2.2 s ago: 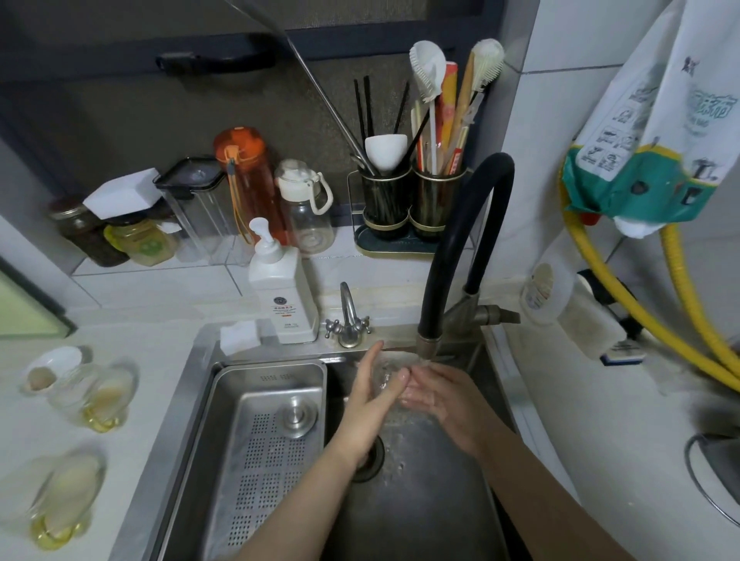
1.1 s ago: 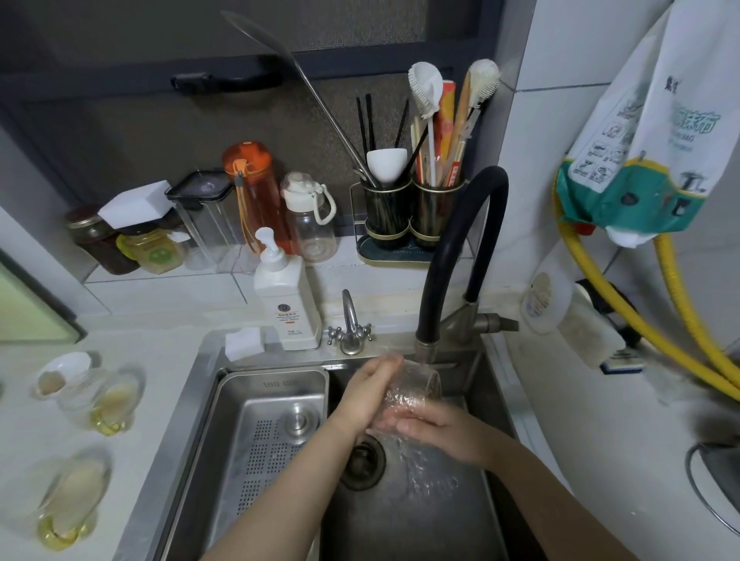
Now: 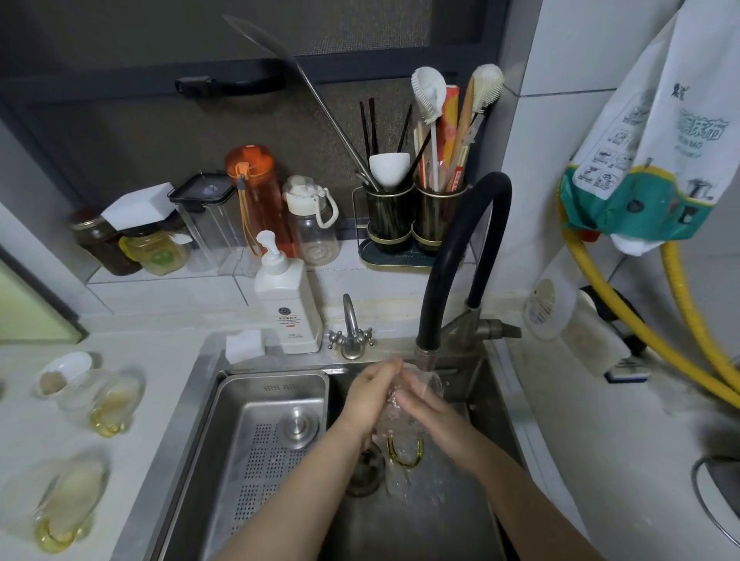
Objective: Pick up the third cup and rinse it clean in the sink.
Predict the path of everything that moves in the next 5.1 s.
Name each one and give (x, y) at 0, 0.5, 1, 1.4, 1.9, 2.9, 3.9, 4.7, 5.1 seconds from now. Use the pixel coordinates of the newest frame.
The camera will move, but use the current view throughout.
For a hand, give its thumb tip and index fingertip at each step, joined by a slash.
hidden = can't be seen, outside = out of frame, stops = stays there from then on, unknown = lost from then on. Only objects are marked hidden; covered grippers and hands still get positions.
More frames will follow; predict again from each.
clear glass cup with yellow handle: (409, 405) (390, 419) (406, 409) (414, 405) (434, 392) (428, 444) (389, 506) (387, 543) outside
left hand: (402, 358)/(410, 372) (380, 365)/(398, 402) (409, 422)/(405, 425) (399, 408)/(386, 422) (396, 392)/(395, 400) (384, 436)/(387, 432) (351, 484)/(366, 488) (376, 542)/(386, 529) (404, 533)/(422, 524)
right hand: (389, 393)/(380, 379) (396, 441)/(388, 432) (405, 384)/(401, 402) (406, 405)/(401, 401) (491, 361)/(504, 335) (422, 472)/(437, 415) (390, 490)/(425, 459) (391, 506)/(428, 483) (443, 547)/(459, 538)

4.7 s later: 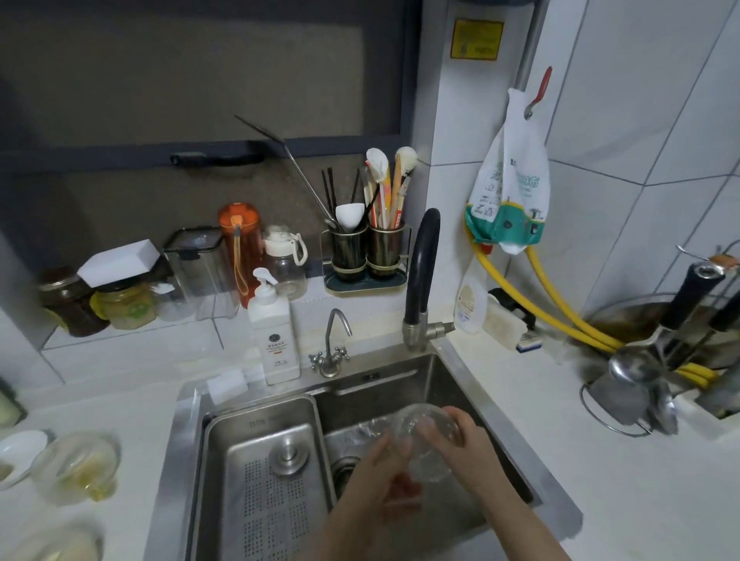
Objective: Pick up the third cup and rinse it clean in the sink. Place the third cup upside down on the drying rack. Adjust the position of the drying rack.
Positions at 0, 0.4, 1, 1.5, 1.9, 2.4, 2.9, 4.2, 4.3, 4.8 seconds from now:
clear glass cup with yellow handle: (423, 442) (451, 440) (452, 438) (255, 504) outside outside outside outside stops
left hand: (418, 438)/(419, 437) (433, 430)/(441, 426) (449, 447)/(454, 442) outside outside outside outside outside outside outside
right hand: (416, 427)/(432, 416) (456, 439)/(465, 426) (468, 456)/(475, 422) outside/(253, 500) outside outside outside outside outside outside

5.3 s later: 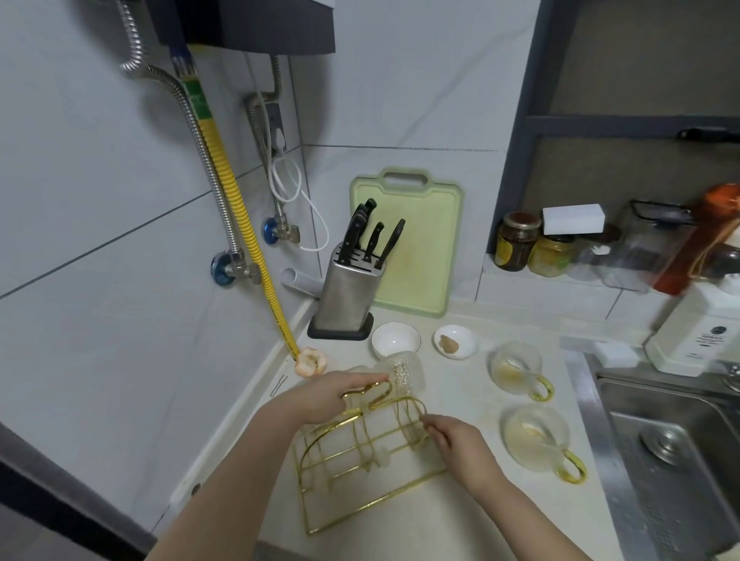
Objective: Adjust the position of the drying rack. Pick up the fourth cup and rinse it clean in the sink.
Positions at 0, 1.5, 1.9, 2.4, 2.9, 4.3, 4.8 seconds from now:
clear glass cup with yellow handle: (536, 437) (536, 437) (535, 436) (530, 439) (642, 446) outside outside
gold wire drying rack: (364, 445) (392, 444) (391, 438) (391, 438) (391, 438) hidden hidden
left hand: (335, 403)/(388, 376) (408, 382)/(407, 371) (553, 444)/(539, 398) (538, 460)/(517, 418) (709, 473)/(623, 413) outside outside
right hand: (429, 422)/(416, 411) (484, 463)/(480, 449) (579, 474)/(577, 460) (577, 460)/(582, 463) (714, 480)/(712, 469) outside outside

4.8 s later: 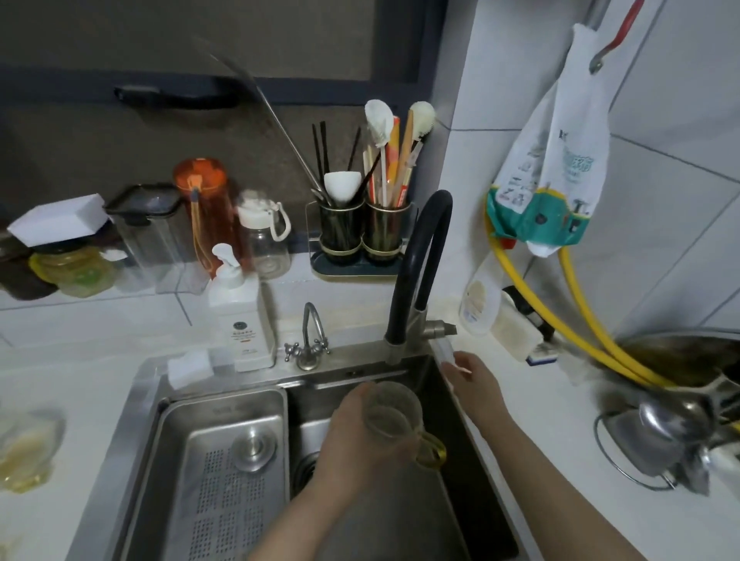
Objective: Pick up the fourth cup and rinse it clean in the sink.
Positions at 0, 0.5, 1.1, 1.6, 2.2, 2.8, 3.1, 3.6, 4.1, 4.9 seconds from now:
clear glass cup with yellow handle: (393, 419) (405, 386) (395, 386) (393, 395) (394, 413) (386, 400) (383, 399) (386, 417) (382, 423) (399, 404)
left hand: (422, 445)/(403, 393) (430, 418)/(390, 364) (422, 414)/(382, 363) (409, 417)/(382, 363) (406, 457)/(383, 383) (388, 432)/(366, 373) (369, 429)/(357, 387) (379, 426)/(344, 384) (372, 408)/(360, 396) (397, 387)/(380, 371)
right hand: (444, 360)/(450, 352) (452, 331)/(448, 337) (448, 334)/(448, 341) (411, 409)/(400, 374) (401, 440)/(403, 397) (385, 429)/(390, 384) (380, 416)/(383, 382) (386, 413)/(386, 394) (375, 411)/(380, 390) (403, 377)/(400, 375)

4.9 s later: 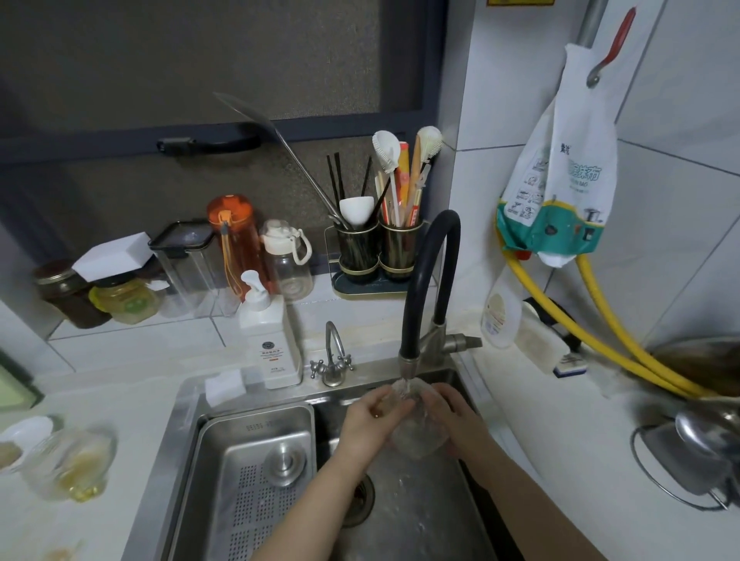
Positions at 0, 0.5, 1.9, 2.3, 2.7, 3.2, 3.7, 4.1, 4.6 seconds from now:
clear glass cup with yellow handle: (416, 418) (395, 414) (398, 399) (387, 408) (389, 413) (389, 417) (388, 406) (385, 406) (378, 402)
left hand: (414, 401)/(399, 385) (385, 415)/(344, 368) (400, 380)/(369, 357) (392, 386)/(367, 365) (380, 375)/(385, 392) (382, 379)/(389, 393) (396, 383)/(365, 361) (390, 388)/(367, 370) (379, 374)/(377, 377)
right hand: (420, 390)/(418, 389) (378, 419)/(389, 385) (377, 427)/(367, 415) (393, 385)/(378, 394) (373, 439)/(359, 396) (378, 430)/(368, 432) (390, 377)/(377, 389) (383, 387)/(367, 396) (382, 402)/(376, 412)

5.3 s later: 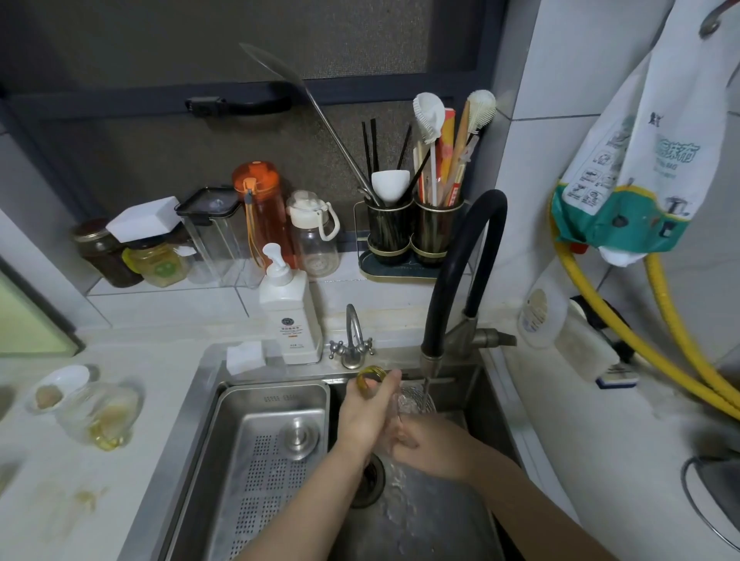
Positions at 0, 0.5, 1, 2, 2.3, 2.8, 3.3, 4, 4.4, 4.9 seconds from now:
clear glass cup with yellow handle: (406, 413) (415, 408) (402, 409) (397, 410) (417, 442) (404, 424) (439, 425) (421, 408) (406, 406) (442, 418)
left hand: (399, 370)/(383, 382) (417, 368)/(404, 374) (400, 385)/(386, 362) (376, 367)/(406, 396) (413, 408)/(408, 387) (410, 396)/(394, 401) (433, 371)/(431, 403) (447, 445)/(409, 369) (432, 445)/(391, 371) (458, 453)/(437, 390)
right hand: (382, 445)/(376, 440) (385, 436)/(372, 397) (397, 397)/(383, 399) (404, 434)/(401, 429) (414, 415)/(404, 425) (430, 421)/(422, 397) (442, 411)/(443, 396) (440, 412)/(433, 385) (424, 421)/(439, 370) (455, 439)/(475, 400)

